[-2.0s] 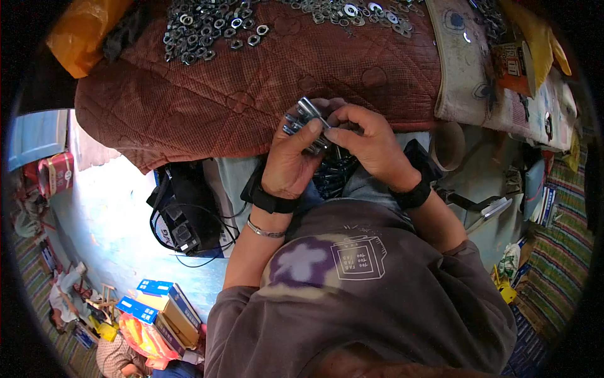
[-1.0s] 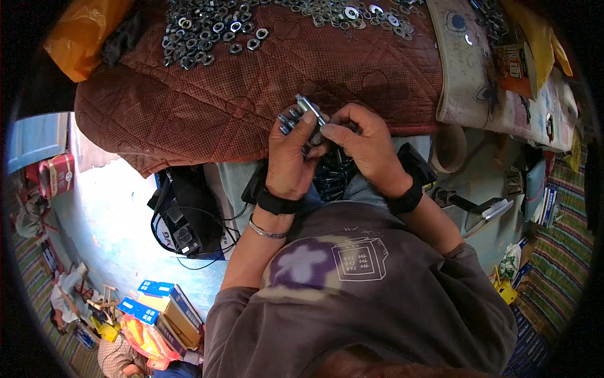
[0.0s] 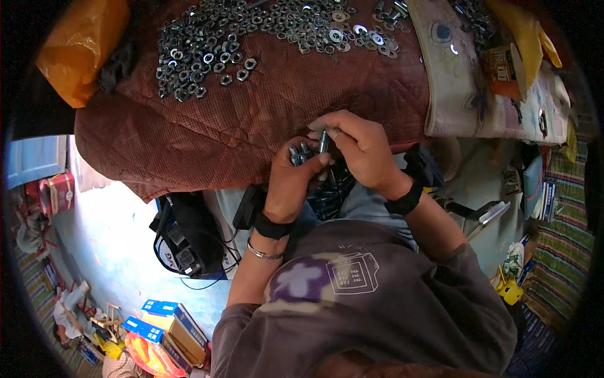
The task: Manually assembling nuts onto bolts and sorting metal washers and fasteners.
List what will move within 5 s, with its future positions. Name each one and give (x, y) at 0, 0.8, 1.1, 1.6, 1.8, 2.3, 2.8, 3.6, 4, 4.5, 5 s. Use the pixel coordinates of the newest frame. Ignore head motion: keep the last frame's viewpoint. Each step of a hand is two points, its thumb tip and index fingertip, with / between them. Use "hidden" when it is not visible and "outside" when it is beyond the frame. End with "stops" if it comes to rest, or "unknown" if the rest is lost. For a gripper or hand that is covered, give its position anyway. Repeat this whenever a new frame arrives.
bunch of steel bolts: (308, 151) (298, 144) (294, 137) (292, 134) (291, 138) (276, 137) (277, 140) (291, 147) (279, 148) (287, 150) (302, 156)
steel hex nut: (250, 63) (250, 63) (250, 63) (250, 63) (250, 63) (249, 64) (293, 109) (312, 121) (300, 122) (308, 126) (329, 139)
flat steel washer: (323, 131) (315, 137) (308, 126) (309, 122) (309, 124) (291, 123) (295, 124) (310, 131) (300, 132) (307, 135) hidden
small spring washer: hidden hidden (333, 50) (317, 101) (310, 110) hidden hidden hidden hidden hidden hidden
left hand: (326, 153)/(318, 146) (317, 141)/(311, 135) (312, 136)/(304, 133) (313, 134)/(304, 130) (313, 137)/(304, 131) (295, 136)/(288, 132) (301, 139)/(290, 136) (313, 147)/(303, 145) (305, 147)/(295, 143) (310, 153)/(301, 149) (326, 160)/(316, 155)
right hand: (336, 129)/(320, 125) (331, 135)/(312, 121) (339, 57)/(344, 52) (325, 105)/(325, 96) (316, 113)/(317, 105) (264, 67)/(256, 51) (305, 113)/(302, 103) (315, 114)/(318, 103) (376, 141)/(350, 105) (364, 142)/(347, 107) (338, 146)/(329, 127)

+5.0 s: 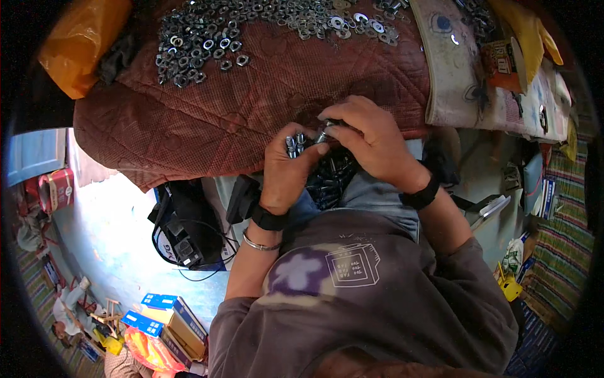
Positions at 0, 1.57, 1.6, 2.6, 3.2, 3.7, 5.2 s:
bunch of steel bolts: (302, 143) (307, 146) (307, 146) (294, 147) (301, 148) (307, 144) (315, 123)
steel hex nut: (329, 124) (331, 138) (330, 137) hidden hidden hidden hidden
flat steel washer: hidden hidden hidden (343, 35) (339, 38) (336, 39) (339, 84)
left hand: (326, 147)/(316, 141) (332, 149)/(323, 142) (332, 149)/(323, 141) (322, 155)/(316, 144) (318, 150)/(316, 137) (327, 153)/(326, 134) (335, 131)/(328, 119)
right hand: (338, 131)/(329, 113) (334, 125)/(344, 126) (334, 123)/(343, 125) (374, 79)/(375, 67) (343, 46)/(353, 35) (338, 47)/(346, 31) (348, 90)/(348, 85)

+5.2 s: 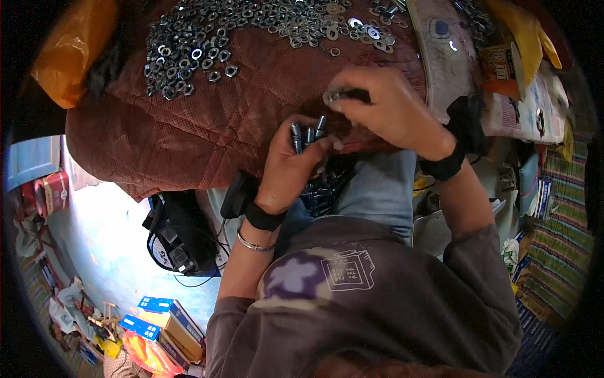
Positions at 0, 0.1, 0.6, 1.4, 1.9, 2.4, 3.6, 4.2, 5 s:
bunch of steel bolts: (307, 134) (307, 136) (298, 139) (248, 138) (269, 141) (277, 143) (267, 140) (274, 146) (298, 160)
steel hex nut: (231, 71) (231, 71) (231, 71) (248, 77) (279, 124) (293, 128) (279, 124) (288, 134) hidden
flat steel washer: (331, 96) (324, 111) (310, 135) (257, 129) (281, 136) (292, 139) hidden hidden hidden
left hand: (328, 142)/(321, 129) (327, 142)/(319, 131) (317, 145)/(311, 134) (265, 136)/(260, 129) (291, 139)/(281, 132) (298, 148)/(284, 141) (290, 142)/(276, 138) (297, 147)/(282, 141) (311, 158)/(310, 160)
right hand: (341, 101)/(341, 96) (336, 118)/(331, 108) (323, 137)/(317, 127) (260, 80)/(254, 65) (289, 127)/(297, 115) (304, 134)/(303, 122) (327, 203)/(307, 146) (336, 149)/(327, 112) (344, 48)/(346, 32)

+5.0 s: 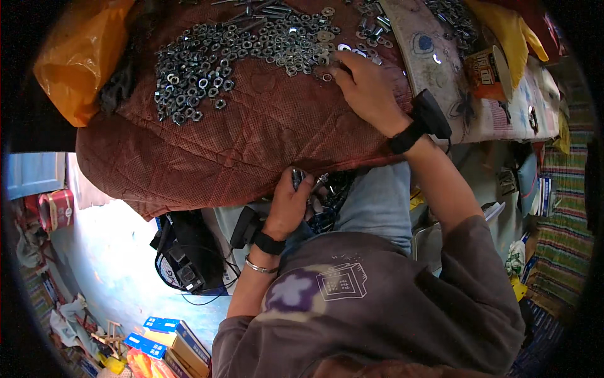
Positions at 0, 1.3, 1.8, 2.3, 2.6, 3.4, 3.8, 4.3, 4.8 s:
bunch of steel bolts: (299, 180) (301, 180) (299, 179) (305, 175) (300, 169) (289, 160) (291, 166) (285, 164) (268, 159)
flat steel washer: hidden (317, 150) (313, 172) (312, 171) (309, 167) (300, 155) (296, 158) (292, 161) (278, 149)
small spring washer: hidden hidden hidden hidden hidden (305, 132) (303, 154) hidden hidden
left hand: (311, 178)/(310, 179) (318, 187)/(315, 175) (319, 184)/(316, 175) (313, 181)/(311, 171) (317, 173)/(314, 170) (304, 162)/(303, 158) (307, 168)/(308, 162) (294, 166)/(299, 163) (282, 158)/(284, 153)
right hand: (336, 73)/(337, 57) (320, 157)/(317, 144) (319, 175)/(318, 162) (318, 175)/(317, 161) (337, 111)/(338, 98) (313, 132)/(312, 123) (304, 154)/(307, 146) (309, 120)/(312, 115) (307, 87)/(305, 68)

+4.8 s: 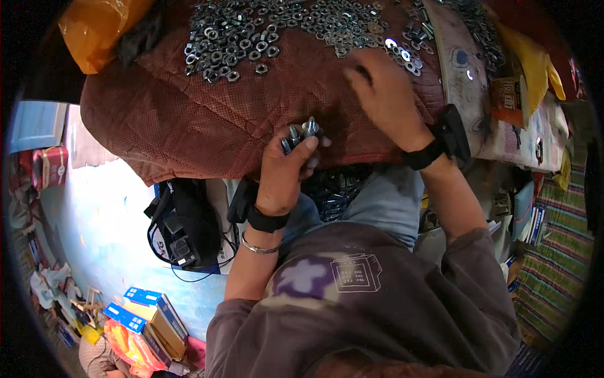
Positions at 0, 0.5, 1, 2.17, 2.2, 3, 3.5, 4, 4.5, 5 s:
bunch of steel bolts: (297, 136) (279, 131) (281, 130) (307, 141) (308, 141) (311, 152) (317, 145) (323, 152) (311, 147) (299, 132)
steel hex nut: (273, 51) (283, 57) (287, 67) (325, 127) (328, 126) hidden hidden hidden hidden hidden
flat steel washer: (311, 129) (288, 124) (290, 123) hidden hidden hidden hidden hidden hidden hidden
flat steel washer: (379, 60) (379, 60) (379, 60) (379, 60) (379, 60) (379, 60) (347, 112) (328, 149) (322, 142) (305, 126)
left hand: (314, 138)/(315, 133) (290, 131)/(297, 129) (292, 128)/(300, 127) (324, 146)/(317, 138) (326, 147)/(319, 138) (327, 157)/(329, 153) (334, 149)/(337, 139) (332, 160)/(328, 134) (326, 147)/(322, 142) (309, 135)/(314, 133)
right hand: (352, 73)/(353, 54) (309, 91)/(296, 75) (298, 73)/(296, 56) (325, 120)/(325, 106) (326, 114)/(322, 98) (391, 75)/(394, 64) (350, 118)/(351, 106) (332, 151)/(333, 138) (326, 133)/(330, 131) (367, 67)/(370, 59)

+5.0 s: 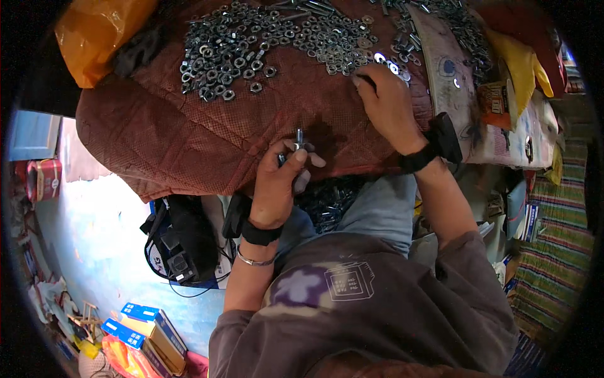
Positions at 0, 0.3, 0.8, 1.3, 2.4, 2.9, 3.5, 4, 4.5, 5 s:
bunch of steel bolts: (293, 148) (295, 150) (295, 149) (287, 152) (293, 158) (304, 158) (303, 176) (303, 165) (305, 158) (315, 156)
steel hex nut: (270, 71) (270, 71) (270, 71) (270, 71) (304, 148) (323, 141) (329, 174) hidden hidden hidden
flat steel washer: (299, 143) (303, 146) (303, 145) (298, 144) hidden (318, 152) hidden hidden hidden hidden
small spring washer: hidden (346, 74) (337, 97) (301, 135) hidden hidden hidden hidden hidden hidden
left hand: (303, 151)/(307, 149) (306, 151)/(309, 152) (307, 152)/(307, 152) (305, 149)/(303, 147) (304, 155)/(299, 149) (318, 160)/(313, 154) (319, 177)/(312, 169) (311, 160)/(322, 166) (318, 162)/(324, 159) (328, 164)/(333, 160)
right hand: (357, 81)/(360, 73) (347, 79)/(353, 69) (344, 96)/(343, 90) (308, 138)/(301, 133) (312, 143)/(317, 133) (316, 132)/(310, 112) (356, 140)/(347, 129) (387, 70)/(394, 54) (387, 72)/(388, 62) (371, 77)/(371, 69)

